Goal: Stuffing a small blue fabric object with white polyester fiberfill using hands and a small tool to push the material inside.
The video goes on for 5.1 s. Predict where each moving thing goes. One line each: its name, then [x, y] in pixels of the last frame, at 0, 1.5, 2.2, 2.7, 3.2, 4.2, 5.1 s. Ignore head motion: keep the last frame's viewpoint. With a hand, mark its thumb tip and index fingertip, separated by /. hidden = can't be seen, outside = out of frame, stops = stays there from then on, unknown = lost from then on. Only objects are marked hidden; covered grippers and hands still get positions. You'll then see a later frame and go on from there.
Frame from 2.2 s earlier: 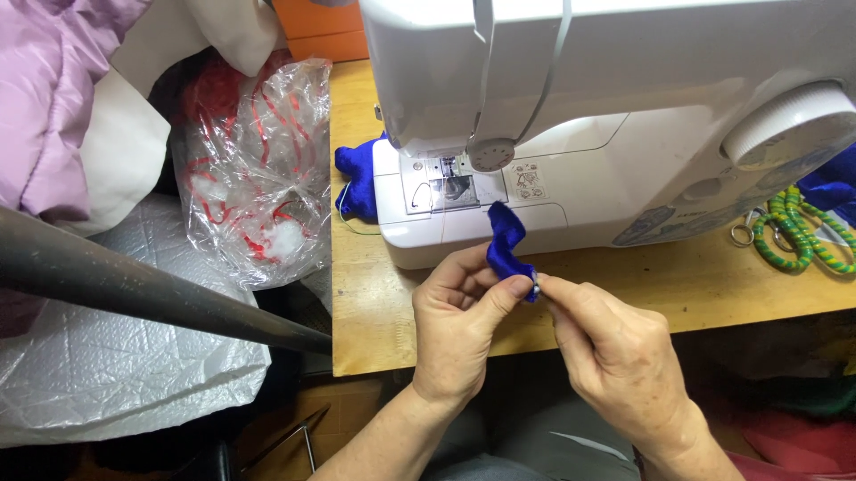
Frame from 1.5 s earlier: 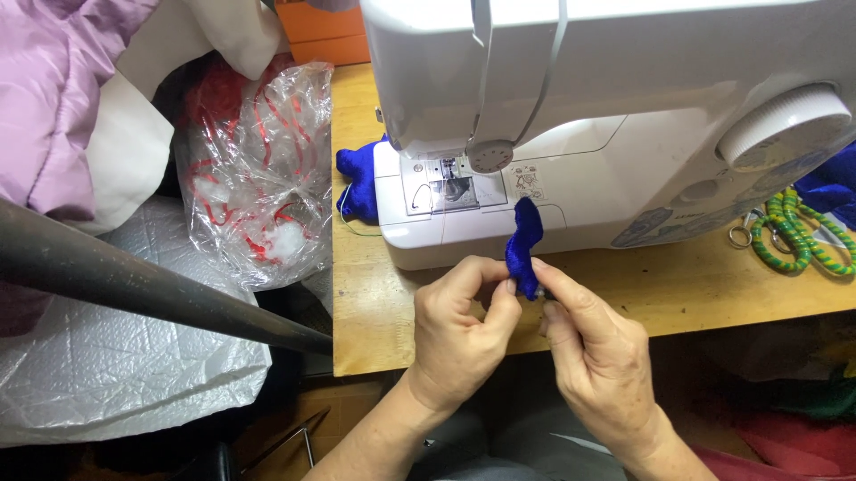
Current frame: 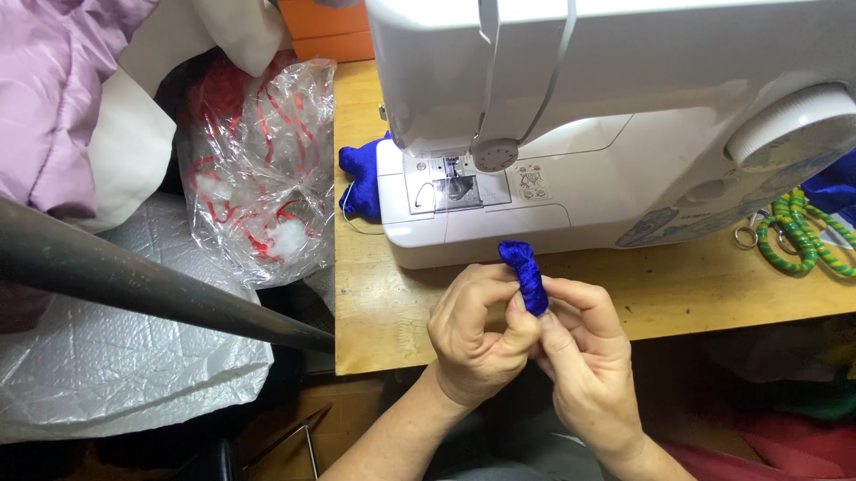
small blue velvet fabric piece: [526, 275] [517, 273] [507, 261] [518, 272] [474, 252] [503, 261] [520, 260]
black tweezers: hidden hidden hidden hidden [545, 311] [666, 267] [602, 360]
left hand: [523, 292]/[516, 291] [524, 290]/[507, 274] [523, 278]/[518, 262] [528, 282]/[519, 274] [476, 259]/[475, 240] [520, 280]/[514, 252] [535, 280]/[534, 275]
right hand: [542, 318]/[538, 287] [567, 322]/[547, 292] [563, 310]/[540, 286] [540, 326]/[536, 317] [552, 326]/[539, 318] [647, 272]/[685, 258] [563, 333]/[594, 349]

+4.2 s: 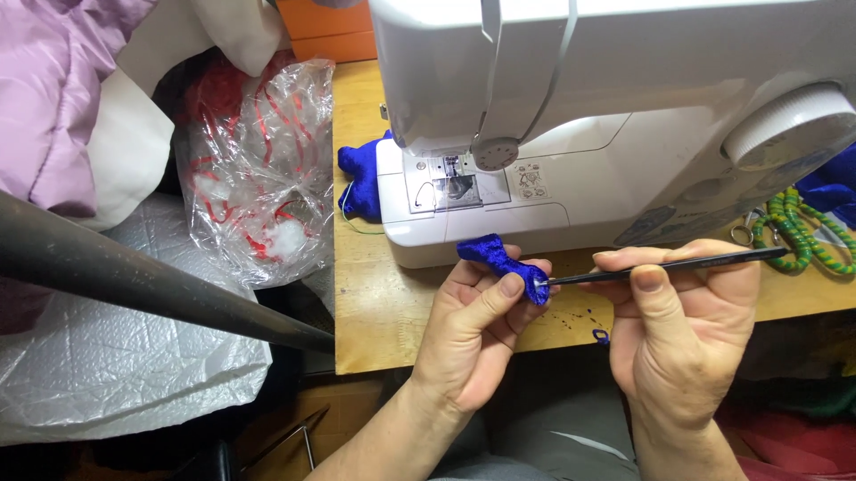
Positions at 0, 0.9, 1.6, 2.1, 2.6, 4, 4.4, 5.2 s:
small blue velvet fabric piece: [503, 262] [520, 261] [523, 265] [537, 271] [530, 264] [548, 286] [556, 299] [555, 286]
black tweezers: [665, 267] [603, 360] [612, 366] [640, 356] [647, 357] [663, 368] [663, 321] [641, 360]
left hand: [520, 280]/[514, 253] [534, 281]/[534, 275] [509, 264]/[519, 282] [539, 280]/[533, 296] [538, 273]/[548, 275] [563, 303]/[568, 306] [571, 332]/[545, 264] [540, 283]/[535, 304]
right hand: [646, 272]/[683, 258] [563, 333]/[594, 348] [577, 346]/[607, 354] [586, 332]/[621, 333] [616, 350]/[659, 357] [611, 345]/[648, 347] [637, 318]/[657, 320] [605, 339]/[637, 341]

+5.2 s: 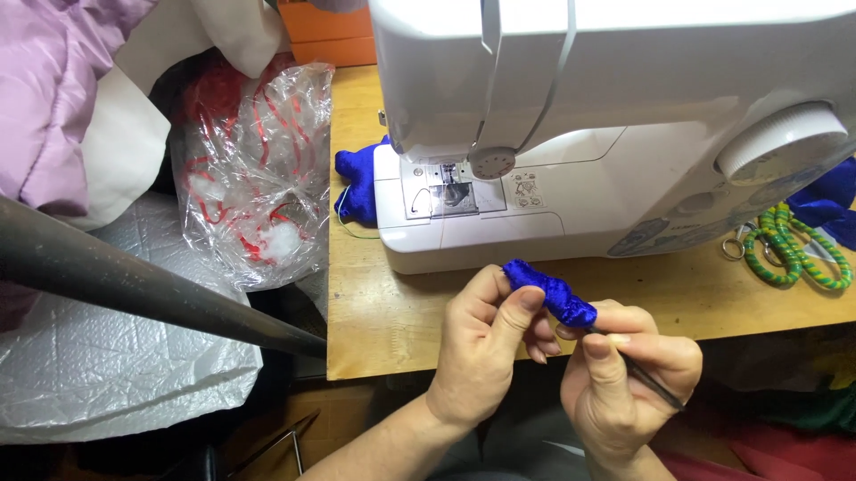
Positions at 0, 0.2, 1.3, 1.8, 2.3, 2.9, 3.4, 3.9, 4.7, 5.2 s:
small blue velvet fabric piece: [550, 293] [555, 293] [543, 306] [530, 290] [529, 289] [530, 296] [514, 290] [523, 296] [503, 289] [502, 309]
black tweezers: [633, 369] [651, 341] [622, 328] [596, 313] [618, 327] [623, 325] [627, 322] [611, 329] [688, 314] [595, 320]
left hand: [534, 290]/[530, 310] [534, 293]/[528, 308] [511, 308]/[516, 280] [498, 286]/[497, 280] [522, 292]/[517, 273] [524, 300]/[522, 277] [512, 296]/[504, 275] [529, 303]/[516, 282] [494, 295]/[490, 266] [515, 315]/[487, 303]
right hand: [598, 347]/[629, 349] [625, 332]/[645, 329] [601, 321]/[616, 327] [595, 304]/[608, 320] [607, 321]/[622, 325] [599, 321]/[619, 324] [617, 317]/[636, 324] [591, 322]/[609, 325] [702, 306]/[680, 310] [536, 328]/[523, 312]

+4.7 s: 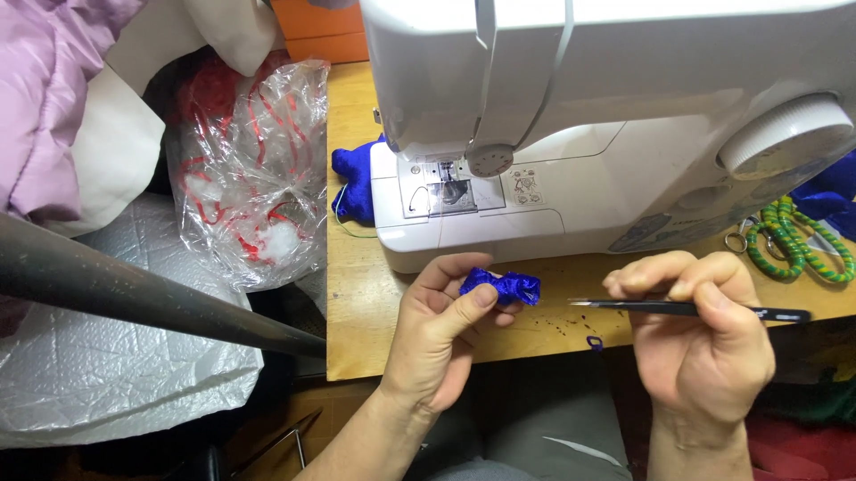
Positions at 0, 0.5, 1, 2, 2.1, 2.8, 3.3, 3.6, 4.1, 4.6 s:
small blue velvet fabric piece: [502, 286] [501, 306] [529, 307] [529, 282] [528, 298] [534, 289] [525, 302] [522, 301] [518, 293] [503, 309]
black tweezers: [689, 309] [594, 315] [611, 300] [580, 303] [577, 303] [576, 306] [570, 307] [573, 308] [568, 299] [548, 304]
left hand: [492, 292]/[488, 263] [514, 312]/[485, 300] [503, 308]/[501, 288] [528, 319]/[520, 306] [523, 316]/[517, 303] [529, 326]/[519, 317] [525, 334]/[510, 289] [525, 326]/[503, 284] [525, 332]/[505, 281] [478, 286]/[478, 277]
right hand: [703, 300]/[681, 304] [535, 325]/[521, 309] [567, 305]/[565, 290] [539, 292]/[539, 289] [537, 294]/[530, 285] [529, 302]/[547, 305] [526, 306]/[538, 312] [530, 297]/[543, 314] [531, 283]/[528, 297] [500, 321]/[492, 299]

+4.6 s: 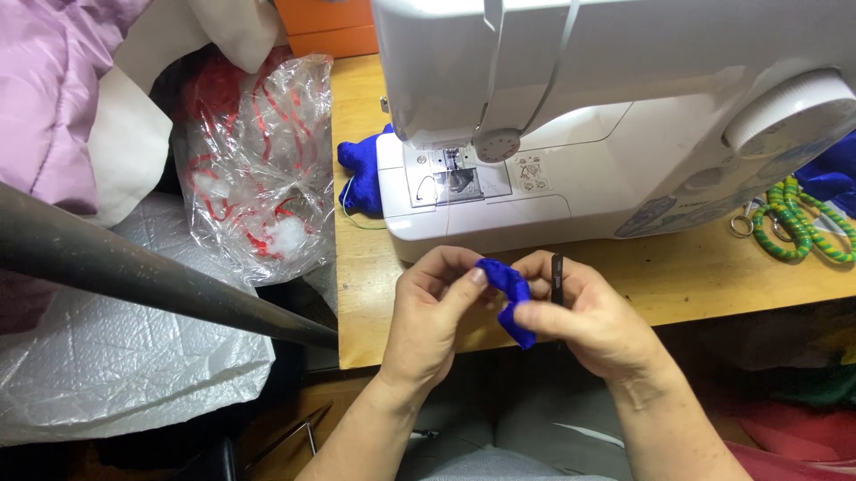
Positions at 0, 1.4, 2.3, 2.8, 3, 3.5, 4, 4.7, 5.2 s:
small blue velvet fabric piece: [512, 294] [518, 292] [517, 278] [524, 268] [528, 267] [518, 281] stops
black tweezers: [556, 287] [563, 283] [574, 277] [582, 279] [583, 281] [569, 282] stops
left hand: [487, 272]/[486, 263] [479, 278]/[478, 265] [500, 294]/[484, 259] [504, 296]/[501, 285] [507, 301]/[505, 289] [510, 299]/[504, 280] [509, 302]/[507, 279] [502, 299]/[502, 286] [414, 298]/[416, 275]
right hand: [510, 305]/[501, 284] [527, 283]/[522, 284] [541, 262]/[546, 259] [550, 280]/[554, 268] [555, 272]/[550, 260] [533, 278]/[532, 277] [532, 280]/[534, 274] [537, 280]/[535, 280] [538, 281]/[538, 273]

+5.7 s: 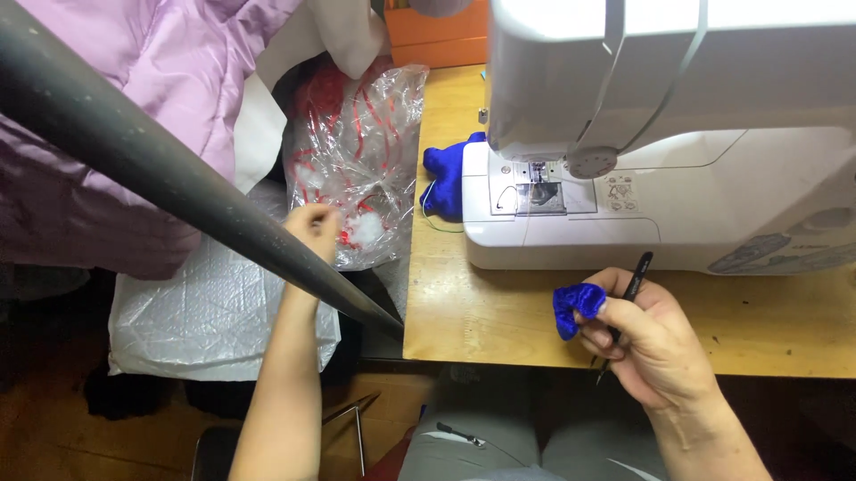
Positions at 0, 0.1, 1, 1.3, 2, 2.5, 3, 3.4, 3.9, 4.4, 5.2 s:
small blue velvet fabric piece: [576, 305] [575, 308] [403, 279] [405, 270] [464, 265] [517, 289] [555, 351] [581, 303] [576, 306] [578, 302] [569, 301]
black tweezers: [625, 310] [622, 314] [434, 270] [432, 265] [531, 266] [585, 278] [606, 316] [646, 314] [648, 338] [657, 346] [647, 349]
tuft of white fiberfill: [366, 227] [366, 227] [399, 239] [399, 241] [376, 202] [497, 260] [514, 326] [522, 329] [571, 341] [569, 327] [560, 329]
left hand: [333, 214]/[335, 209] [361, 218]/[349, 207] [394, 243]/[388, 242] [401, 255]/[406, 235] [368, 203]/[364, 194] [288, 258]/[286, 255] [520, 353]/[531, 296] [521, 342]/[499, 333] [579, 341]/[562, 320] [577, 323]/[553, 314] [561, 316]/[564, 287]
right hand: [585, 301]/[592, 297] [588, 308]/[590, 307] [422, 276]/[404, 277] [419, 261]/[415, 260] [473, 257]/[475, 262] [537, 279]/[535, 276] [562, 340]/[565, 340] [589, 302]/[589, 308] [583, 324]/[582, 328] [589, 328]/[590, 341] [579, 329]/[583, 330]

